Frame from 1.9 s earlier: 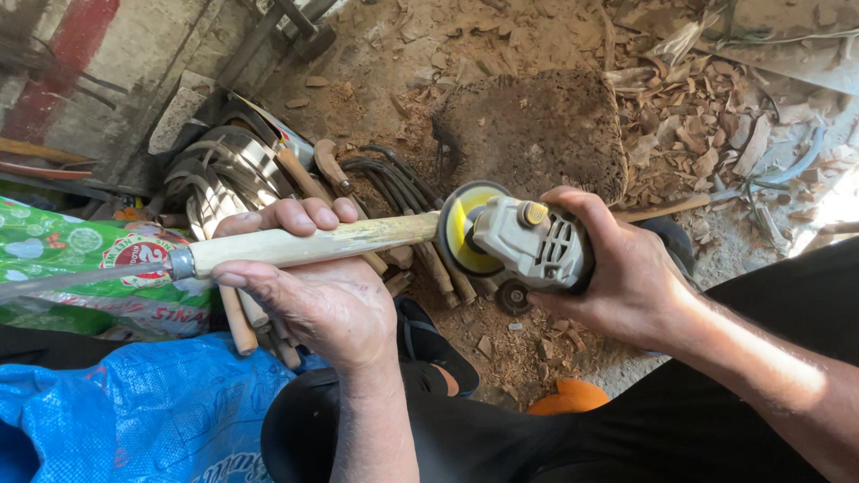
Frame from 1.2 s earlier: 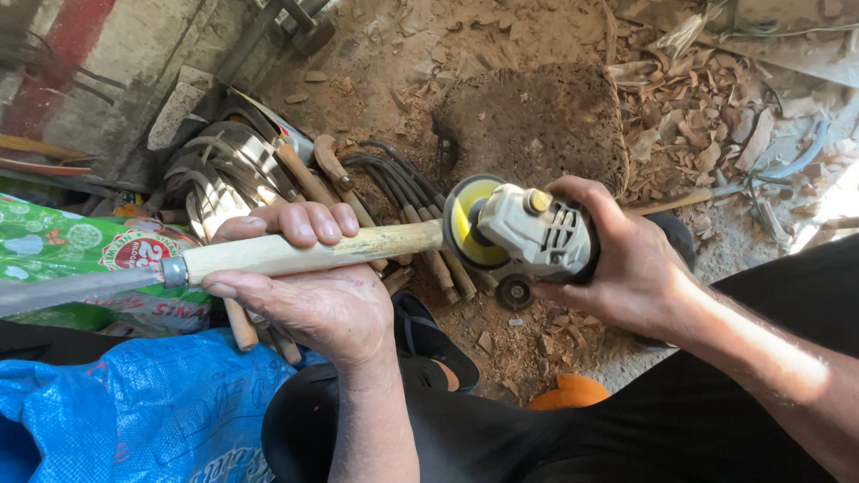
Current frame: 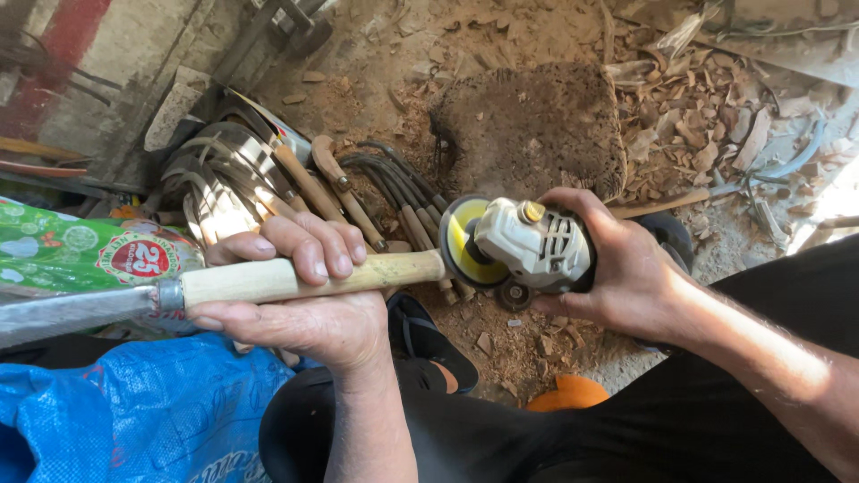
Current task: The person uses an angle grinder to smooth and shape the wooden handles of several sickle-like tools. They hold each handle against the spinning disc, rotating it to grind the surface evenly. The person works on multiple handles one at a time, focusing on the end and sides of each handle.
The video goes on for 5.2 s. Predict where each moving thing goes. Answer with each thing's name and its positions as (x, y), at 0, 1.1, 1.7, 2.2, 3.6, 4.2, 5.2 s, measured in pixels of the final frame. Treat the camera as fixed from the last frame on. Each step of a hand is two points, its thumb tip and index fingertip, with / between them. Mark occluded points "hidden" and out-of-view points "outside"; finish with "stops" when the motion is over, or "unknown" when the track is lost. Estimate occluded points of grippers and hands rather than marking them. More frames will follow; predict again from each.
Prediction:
angle grinder with yellow disc: (532, 244) (528, 253) (525, 263) (542, 232) (521, 249) (524, 248) (532, 247)
sickle with pale wooden handle: (255, 282) (243, 279) (229, 267) (229, 251) (208, 195) (210, 204) (228, 198)
left hand: (171, 323)/(270, 253) (156, 325)/(255, 250) (153, 294)/(229, 237) (166, 271)/(215, 227) (261, 235)/(268, 177) (276, 231)/(261, 191) (288, 226)/(266, 172)
right hand: (535, 309)/(544, 198) (538, 318)/(536, 212) (539, 329)/(529, 217) (542, 297)/(556, 183) (523, 318)/(529, 204) (525, 320)/(534, 210) (535, 311)/(539, 198)

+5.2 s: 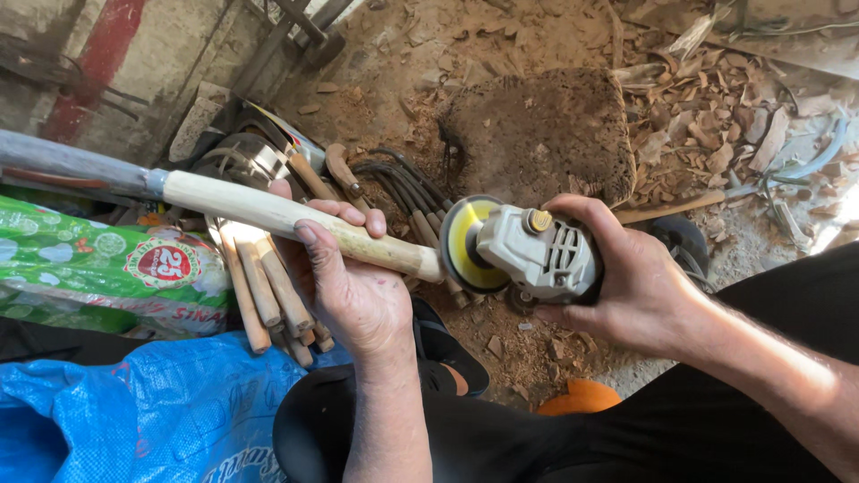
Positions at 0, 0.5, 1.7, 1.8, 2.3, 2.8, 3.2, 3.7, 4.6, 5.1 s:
angle grinder with yellow disc: (537, 251) (531, 251) (533, 242) (538, 236) (533, 251) (533, 249) (533, 255) (531, 246) (524, 264) (526, 255)
sickle with pale wooden handle: (244, 205) (245, 210) (242, 211) (241, 211) (241, 217) (240, 219) (239, 218) (239, 228) (235, 240) (235, 243)
left hand: (299, 231)/(280, 180) (301, 226)/(271, 184) (304, 227)/(265, 187) (304, 229)/(263, 185) (306, 233)/(265, 193) (299, 243)/(267, 192) (288, 247)/(268, 193) (272, 252)/(267, 193) (260, 256)/(276, 211) (267, 255)/(269, 211)
right hand: (540, 314)/(544, 203) (532, 316)/(545, 206) (540, 308)/(546, 198) (544, 302)/(552, 188) (537, 314)/(541, 201) (533, 312)/(542, 202) (538, 324)/(537, 210) (531, 312)/(541, 197) (530, 329)/(530, 219) (532, 324)/(531, 212)

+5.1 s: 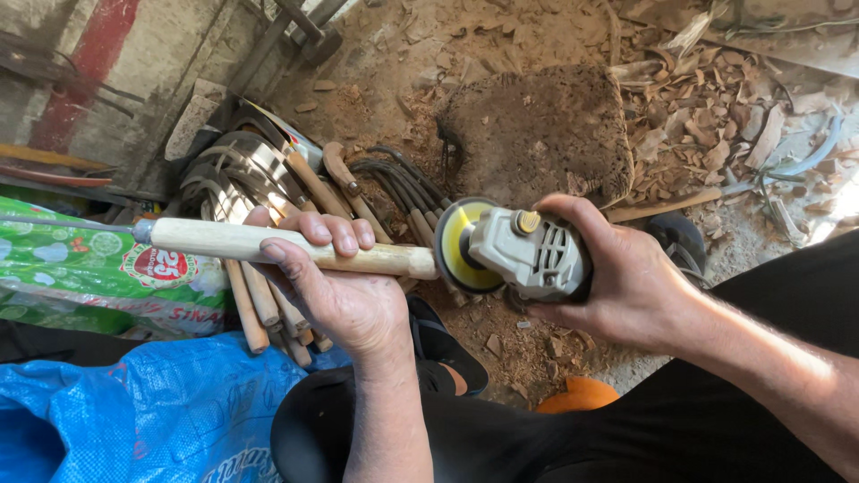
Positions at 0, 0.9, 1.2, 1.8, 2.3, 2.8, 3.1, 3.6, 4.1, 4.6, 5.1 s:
left hand: (266, 252)/(268, 209) (269, 254)/(241, 201) (269, 258)/(241, 201) (265, 248)/(258, 209) (264, 253)/(236, 200) (254, 262)/(246, 198) (258, 263)/(247, 197) (254, 257)/(243, 209) (248, 259)/(242, 198) (237, 266)/(244, 210) (226, 271)/(246, 210)
right hand: (531, 321)/(530, 208) (530, 323)/(529, 212) (526, 319)/(530, 209) (532, 315)/(534, 205) (535, 311)/(541, 204) (530, 318)/(536, 208) (533, 320)/(536, 208) (531, 331)/(527, 220) (538, 309)/(544, 198) (538, 334)/(532, 226) (532, 328)/(531, 217)

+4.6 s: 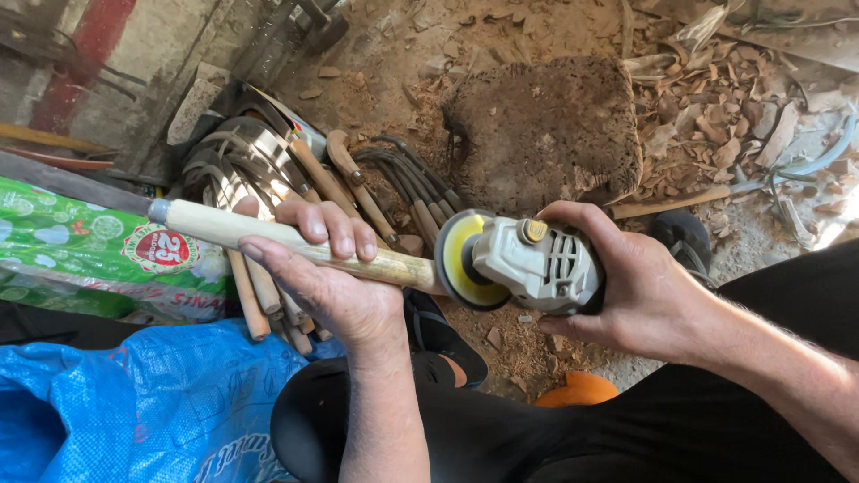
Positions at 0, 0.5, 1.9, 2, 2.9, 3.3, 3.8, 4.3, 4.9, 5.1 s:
angle grinder with yellow disc: (532, 263) (530, 257) (541, 247) (536, 260) (530, 271) (534, 266) (531, 271) (637, 156) (678, 132) (685, 125)
sickle with pale wooden handle: (244, 233) (239, 236) (232, 240) (238, 239) (242, 251) (240, 253) (242, 249) (363, 195) (385, 195) (389, 193)
left hand: (240, 252)/(247, 195) (229, 257)/(250, 195) (223, 265)/(229, 200) (226, 261)/(231, 197) (214, 266)/(233, 199) (219, 254)/(232, 216) (219, 251)/(225, 196) (333, 178)/(343, 139) (427, 186)/(415, 179) (423, 186)/(400, 170)
right hand: (543, 328)/(540, 219) (537, 323)/(539, 210) (545, 312)/(549, 199) (543, 328)/(542, 209) (540, 337)/(534, 223) (551, 336)/(546, 224) (545, 338)/(531, 225) (598, 235)/(653, 113) (634, 218)/(702, 80) (632, 214)/(706, 70)

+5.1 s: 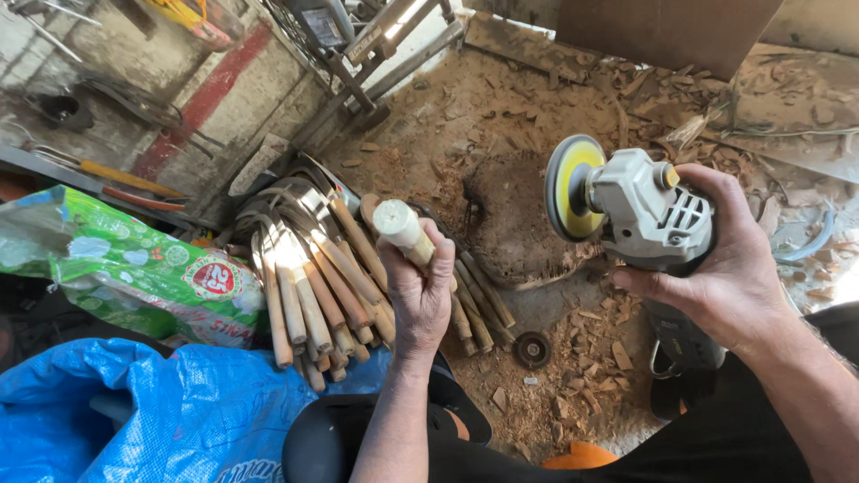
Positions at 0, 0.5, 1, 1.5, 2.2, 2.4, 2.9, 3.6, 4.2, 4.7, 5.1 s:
angle grinder with yellow disc: (655, 212) (640, 235) (657, 213) (574, 233) (570, 229) (585, 215) (589, 218) (593, 224) (607, 229) (605, 233) (589, 246)
sickle with pale wooden handle: (419, 248) (456, 257) (376, 224) (401, 224) (405, 227) (426, 228) (441, 233) (461, 242) (468, 253) (471, 259) (471, 251)
left hand: (447, 245)/(429, 231) (500, 275)/(490, 240) (459, 239)/(461, 192) (463, 236)/(468, 194) (465, 241)/(470, 196) (462, 243)/(463, 186) (464, 245)/(457, 192) (480, 257)/(480, 205) (481, 262)/(477, 221) (481, 259)/(481, 224) (484, 255)/(479, 218)
right hand: (617, 279)/(669, 173) (617, 306)/(648, 190) (619, 281)/(662, 176) (559, 296)/(583, 197) (557, 289)/(580, 193) (562, 273)/(600, 179) (568, 279)/(602, 177) (574, 283)/(606, 183) (582, 288)/(618, 190) (582, 301)/(617, 200) (571, 284)/(620, 203)

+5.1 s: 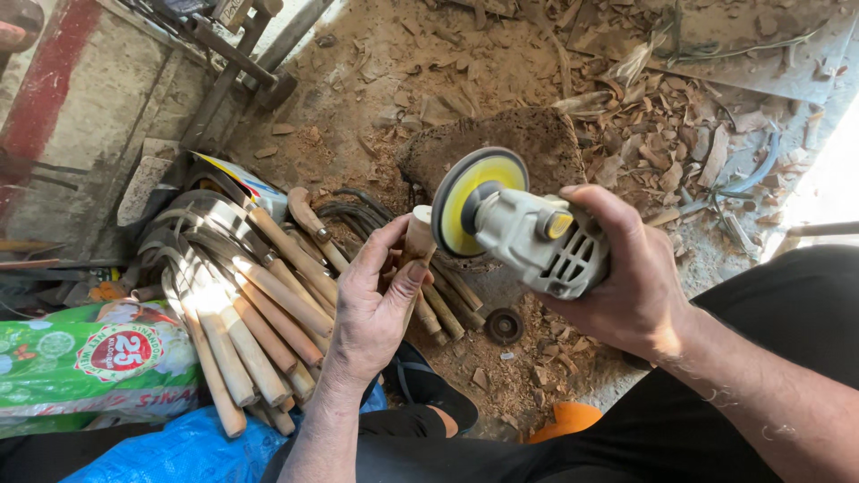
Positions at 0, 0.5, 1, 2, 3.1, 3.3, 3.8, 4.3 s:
angle grinder with yellow disc: (544, 241) (539, 238) (541, 244) (538, 230) (529, 239) (528, 248) stops
sickle with pale wooden handle: (411, 262) (404, 265) (409, 268) (400, 284) (408, 297) stops
left hand: (427, 266)/(413, 219) (417, 268)/(402, 222) (427, 275)/(415, 225) (405, 280)/(404, 239) (418, 287)/(411, 249) stops
right hand: (529, 282)/(574, 190) (533, 310)/(558, 190) (538, 309)/(555, 192) (529, 300)/(546, 184) (530, 305)/(539, 193) (534, 315)/(537, 201) (531, 325)/(534, 208) (538, 319)/(540, 204)

